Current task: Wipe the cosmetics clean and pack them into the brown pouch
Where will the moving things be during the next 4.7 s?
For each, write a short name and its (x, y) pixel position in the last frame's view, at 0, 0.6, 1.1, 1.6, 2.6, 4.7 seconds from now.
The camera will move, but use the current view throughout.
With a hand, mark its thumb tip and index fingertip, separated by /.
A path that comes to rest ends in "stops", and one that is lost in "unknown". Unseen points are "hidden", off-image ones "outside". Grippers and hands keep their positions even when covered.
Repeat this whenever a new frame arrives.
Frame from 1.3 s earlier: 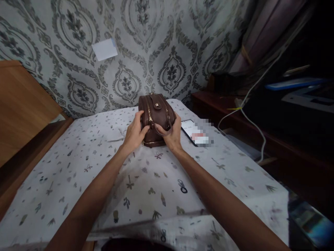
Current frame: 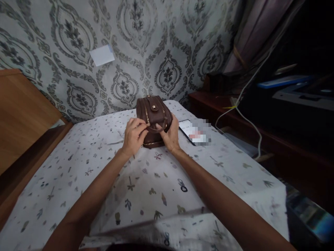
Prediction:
left hand: (146, 127)/(150, 128) (163, 126)/(167, 116) (164, 119)/(165, 120) (156, 125)/(165, 115) (168, 133)/(171, 133) (145, 148)/(141, 136)
right hand: (157, 125)/(168, 111) (162, 126)/(170, 113) (162, 126)/(169, 115) (169, 124)/(168, 116) (163, 129)/(169, 115) (180, 132)/(181, 120)

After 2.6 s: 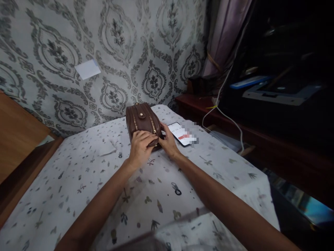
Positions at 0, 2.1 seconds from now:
left hand: (156, 139)/(159, 139) (138, 156)/(133, 143)
right hand: (153, 135)/(157, 121) (167, 137)/(167, 125)

